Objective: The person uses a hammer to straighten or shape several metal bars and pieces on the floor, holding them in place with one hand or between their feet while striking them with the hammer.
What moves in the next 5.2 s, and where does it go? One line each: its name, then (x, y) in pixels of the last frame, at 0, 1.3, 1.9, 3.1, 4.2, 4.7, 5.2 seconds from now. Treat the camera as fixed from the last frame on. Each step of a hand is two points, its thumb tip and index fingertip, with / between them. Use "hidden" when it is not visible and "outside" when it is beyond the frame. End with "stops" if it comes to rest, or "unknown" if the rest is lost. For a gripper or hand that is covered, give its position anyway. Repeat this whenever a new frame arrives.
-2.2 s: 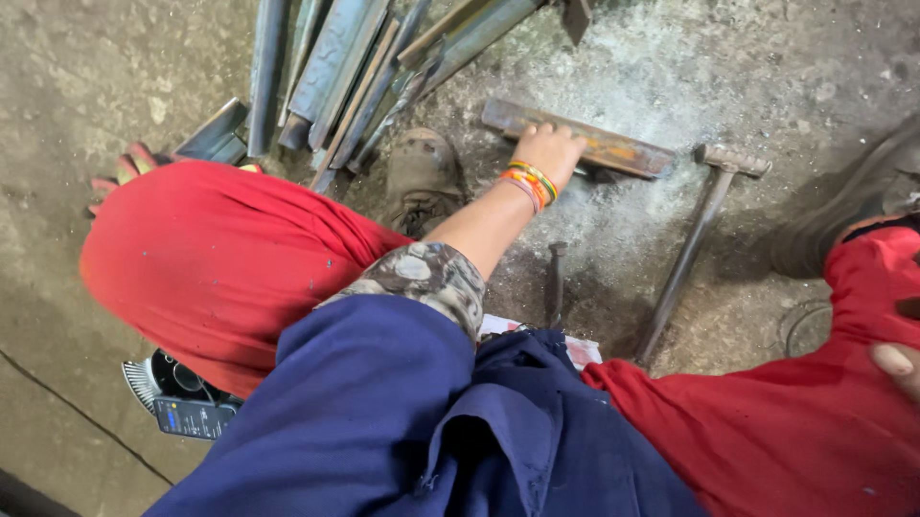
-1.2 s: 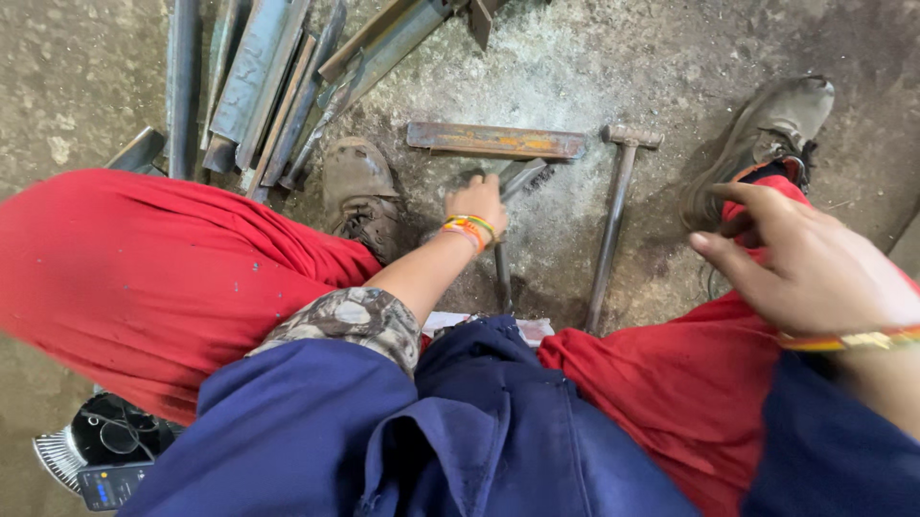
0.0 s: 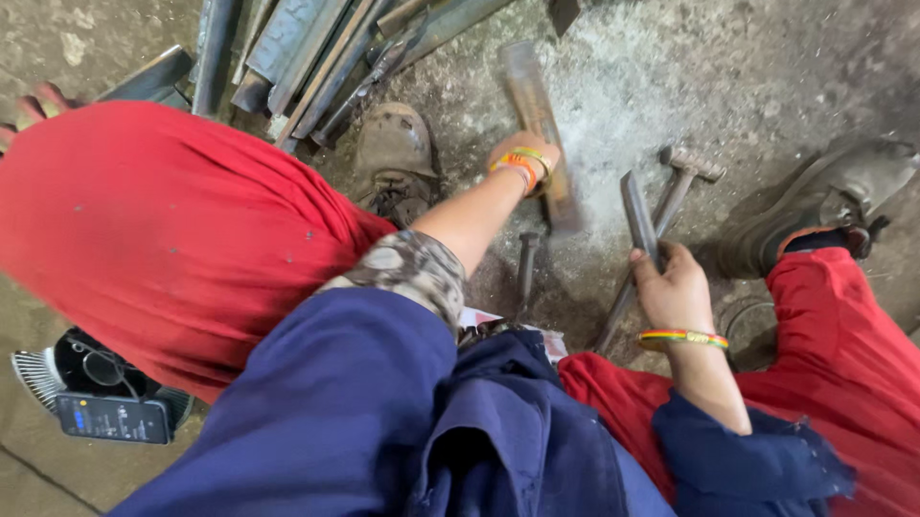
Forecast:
gray steel chisel: (641, 224) (575, 106) (563, 154) (565, 146) (575, 103) (561, 144) (562, 111)
left hand: (545, 154)/(538, 166) (550, 176)/(534, 122) (548, 175)/(530, 121) (548, 179)/(529, 127) (550, 188)/(526, 135) (538, 182)/(527, 134) (543, 192)/(524, 134)
right hand: (634, 254)/(653, 248) (574, 132)/(582, 119) (566, 160)/(576, 143) (566, 159)/(575, 144) (576, 117)/(586, 102) (561, 154)/(574, 135) (563, 134)/(574, 119)

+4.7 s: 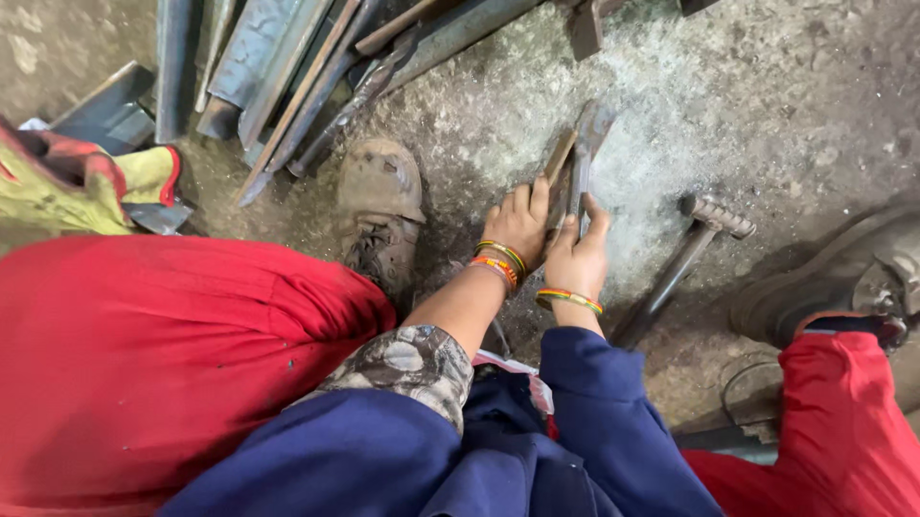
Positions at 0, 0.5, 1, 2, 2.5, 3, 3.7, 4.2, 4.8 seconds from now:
gray steel chisel: (578, 198) (584, 157) (608, 125) (582, 191) (592, 148) (608, 147) (614, 164) (614, 135) (599, 205)
left hand: (548, 222)/(541, 170) (551, 234)/(538, 170) (563, 234)/(542, 173) (549, 219)/(544, 169) (554, 240)/(540, 170) (561, 232)/(545, 170) (563, 237)/(546, 175) (560, 243)/(546, 177) (558, 224)/(551, 175)
right hand: (576, 211)/(594, 189) (582, 186)/(597, 168) (600, 156)/(615, 138) (577, 206)/(597, 187) (586, 174)/(605, 155) (602, 180)/(618, 163) (612, 189)/(628, 176) (600, 174)/(619, 153) (587, 227)/(608, 203)

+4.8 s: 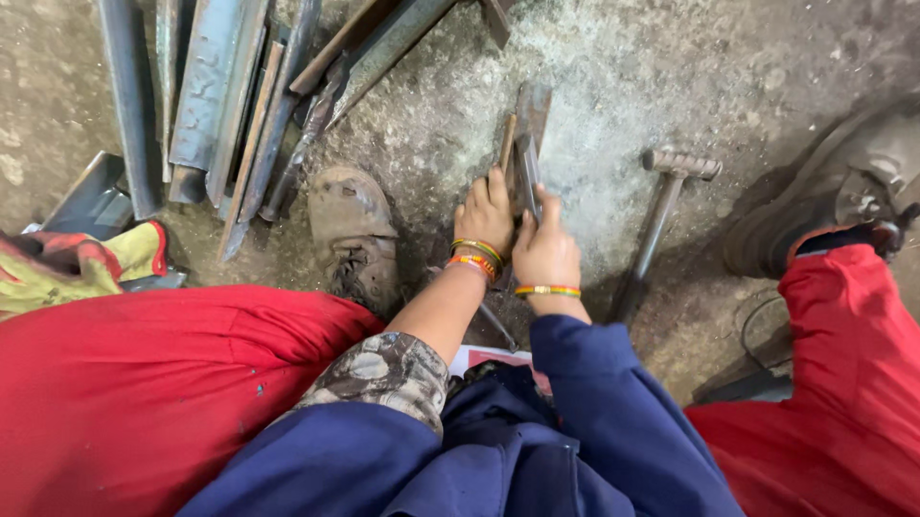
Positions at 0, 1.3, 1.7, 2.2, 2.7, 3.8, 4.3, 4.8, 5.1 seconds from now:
rusty steel angle piece: (517, 165) (512, 159) (510, 161) (512, 152) (508, 156) (513, 150) (510, 155) (512, 145) (508, 143)
gray steel chisel: (530, 181) (530, 113) (534, 138) (531, 150) (523, 103) (531, 122) (528, 133) (521, 146) (524, 120)
left hand: (511, 208)/(489, 164) (523, 222)/(485, 165) (519, 220)/(483, 165) (521, 220)/(483, 164) (527, 224)/(482, 163) (524, 213)/(485, 157) (524, 213)/(484, 160) (514, 214)/(484, 154) (522, 206)/(483, 155)
right hand: (525, 204)/(539, 177) (531, 146)/(542, 127) (537, 164)/(547, 146) (533, 167)/(544, 147) (528, 126)/(541, 112) (534, 151)/(546, 134) (533, 154)/(547, 136) (521, 162)/(534, 143) (527, 145)/(541, 128)

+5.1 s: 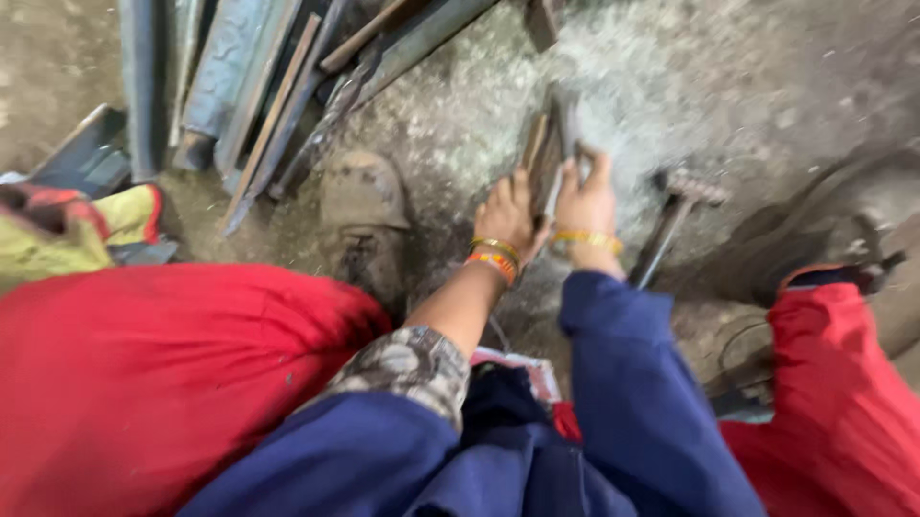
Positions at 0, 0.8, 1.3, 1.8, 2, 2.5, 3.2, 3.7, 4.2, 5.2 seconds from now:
rusty steel angle piece: (542, 162) (547, 180) (542, 235) (541, 258) stops
gray steel chisel: (569, 144) (596, 217) (585, 202) (599, 200) (591, 190) (595, 181) (606, 168) (598, 168) (574, 155) (646, 230)
metal-handled hammer: (657, 246) (657, 246) (657, 246) (657, 246) (657, 246) (657, 259) (702, 418) (637, 390) (591, 355) (654, 317)
left hand: (549, 226)/(519, 171) (540, 208)/(525, 169) (553, 235)/(552, 185) (592, 192)/(611, 172) (594, 191)/(604, 183) (591, 178)/(610, 169) (607, 167)/(619, 156) (600, 166)/(613, 148) (595, 156)/(603, 144) (649, 233)/(655, 213)
right hand: (569, 169)/(585, 153) (595, 235)/(607, 221) (585, 222)/(599, 205) (626, 184)/(605, 185) (652, 210)/(642, 210) (640, 289)/(653, 294) (651, 363)/(666, 366) (606, 337)/(613, 344) (577, 315)/(589, 319) (632, 291)/(656, 298)

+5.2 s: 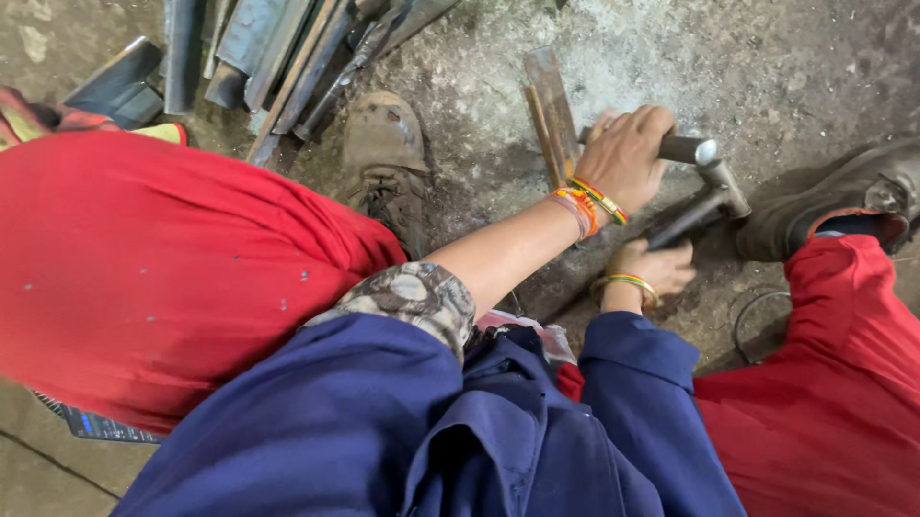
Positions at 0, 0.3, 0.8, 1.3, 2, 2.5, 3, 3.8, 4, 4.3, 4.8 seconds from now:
rusty steel angle piece: (558, 136) (573, 148) (551, 137) (594, 124) (597, 112) (589, 119) (585, 140) (482, 144) (484, 130) (492, 125) (565, 163)
gray steel chisel: (657, 145) (563, 55) (454, 77) (448, 58) (652, 203) (732, 180) (619, 196) (637, 214) (639, 215) (641, 218) (634, 179)
metal-handled hammer: (666, 237) (628, 232) stops
left hand: (659, 150)/(665, 126) (583, 52)/(562, 54) (465, 39)/(453, 53) (468, 29)/(462, 41) (643, 158)/(631, 120) (602, 146)/(595, 168) (568, 122)/(566, 79) (478, 128)/(469, 131) (493, 118)/(468, 90) (469, 108)/(471, 98) (553, 212)/(549, 183)
right hand: (642, 239)/(665, 246) (556, 213)/(572, 189) (549, 191)/(570, 171) (619, 157)/(640, 130) (660, 203)/(667, 205) (730, 204)/(726, 214) (621, 210)/(643, 205) (638, 221)/(661, 228) (640, 221)/(661, 226) (641, 224)/(664, 230) (633, 197)/(655, 190)

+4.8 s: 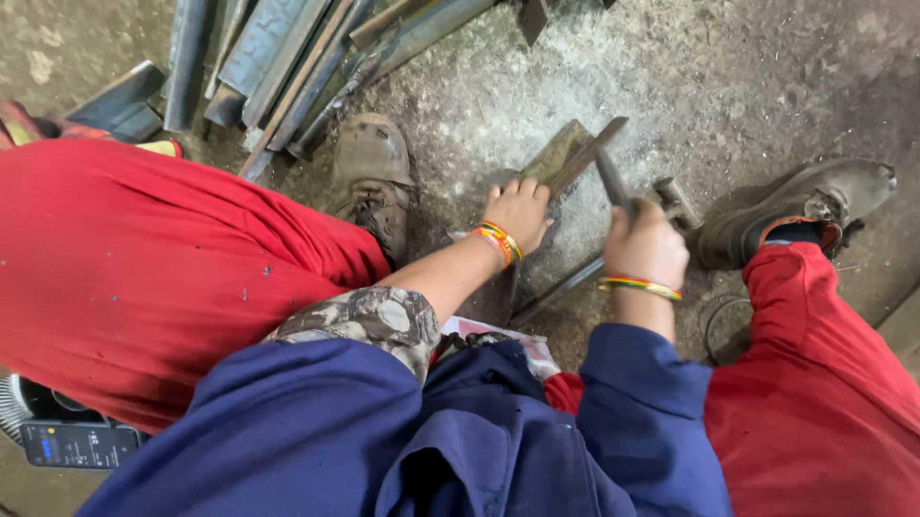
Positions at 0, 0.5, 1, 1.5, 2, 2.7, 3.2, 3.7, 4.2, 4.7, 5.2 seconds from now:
rusty steel angle piece: (553, 180) (550, 171) (552, 159) (544, 161) (545, 157) (553, 152) (561, 150) (564, 155) (565, 151) (561, 149) (573, 143)
gray steel chisel: (618, 194) (567, 168) (578, 147) (560, 164) (560, 167) (567, 164) (586, 137) (561, 181) (589, 139) (573, 158) (590, 151)
left hand: (542, 226)/(539, 198) (530, 239)/(529, 186) (527, 238)/(538, 180) (524, 238)/(539, 182) (522, 245)/(536, 181) (526, 239)/(541, 182) (529, 236)/(545, 182) (538, 230)/(558, 177) (538, 242)/(548, 191) (542, 229)/(555, 181) (547, 234)/(560, 174)
right hand: (618, 211)/(639, 205) (561, 189)/(579, 160) (543, 178)/(578, 146) (524, 191)/(565, 159) (537, 193)/(564, 159) (537, 183)/(570, 151) (551, 177)/(579, 142) (544, 199)/(578, 161) (561, 174)/(599, 134) (539, 184)/(577, 146) (562, 185)/(588, 149)

